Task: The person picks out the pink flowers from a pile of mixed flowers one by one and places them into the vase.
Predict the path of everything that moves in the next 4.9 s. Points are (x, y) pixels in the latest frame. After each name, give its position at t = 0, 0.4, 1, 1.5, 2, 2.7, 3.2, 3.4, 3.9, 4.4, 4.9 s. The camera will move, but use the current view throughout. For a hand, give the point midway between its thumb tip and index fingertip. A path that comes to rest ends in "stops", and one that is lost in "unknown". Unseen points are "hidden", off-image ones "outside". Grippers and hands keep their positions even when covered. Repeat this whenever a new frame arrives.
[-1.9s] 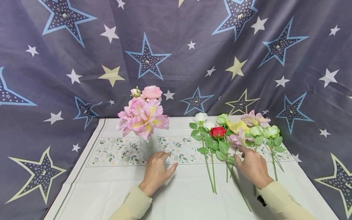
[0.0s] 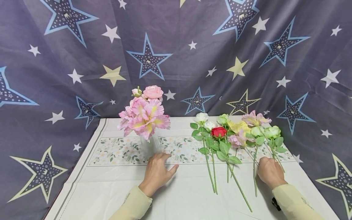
pink iris flower: (239, 140) (235, 136) (227, 127) (216, 127) (205, 128) (194, 130) (189, 131) (188, 131) (186, 133) (187, 134) (189, 135)
left hand: (170, 160) (171, 159) (172, 159) (174, 160) (175, 160) (181, 162) (190, 158) (193, 156) (194, 150) stops
right hand: (257, 166) (252, 162) (242, 154) (231, 153) (221, 154) (210, 155) (205, 157) (203, 158) (201, 161) (200, 164) (197, 164)

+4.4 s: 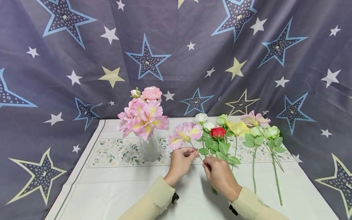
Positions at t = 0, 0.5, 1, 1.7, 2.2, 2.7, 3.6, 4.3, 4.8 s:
pink iris flower: (186, 134) (188, 136) (187, 140) (169, 137) (154, 132) (143, 125) (143, 124) (145, 122) (148, 122)
left hand: (194, 151) (194, 151) (189, 148) (166, 144) (150, 141) (141, 137) (141, 127) stops
right hand: (199, 164) (196, 165) (200, 161) (206, 155) (207, 154) (209, 155) stops

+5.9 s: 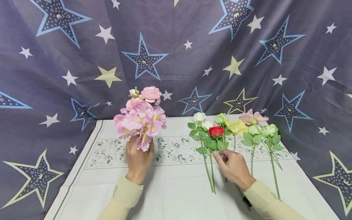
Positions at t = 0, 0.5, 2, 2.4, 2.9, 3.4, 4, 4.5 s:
left hand: (144, 136) (154, 142) (173, 158) (173, 159) (172, 160) stops
right hand: (211, 153) (211, 153) (228, 150) (238, 144) (249, 141) (258, 142) (265, 147) (267, 146)

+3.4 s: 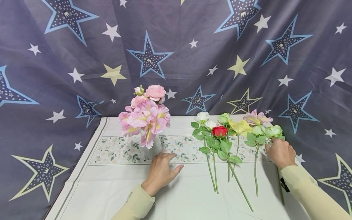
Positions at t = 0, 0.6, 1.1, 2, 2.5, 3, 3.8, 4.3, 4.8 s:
pink iris flower: (258, 119) (258, 119) (257, 119) (256, 114) (246, 112) (234, 112) (221, 115) (213, 118) (209, 120)
right hand: (262, 142) (269, 148) (272, 147) (266, 146) (258, 146) (247, 146) (236, 150) (227, 155) (220, 158)

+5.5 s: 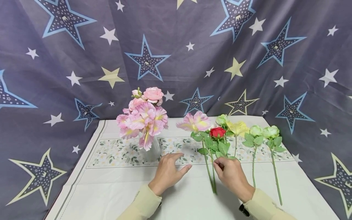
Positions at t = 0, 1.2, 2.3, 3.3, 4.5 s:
pink iris flower: (194, 123) (186, 131) (181, 130) (149, 121) (126, 113)
left hand: (183, 159) (194, 154) (183, 148) (155, 134) (132, 120)
right hand: (209, 163) (202, 174) (200, 167) (204, 163) (206, 163)

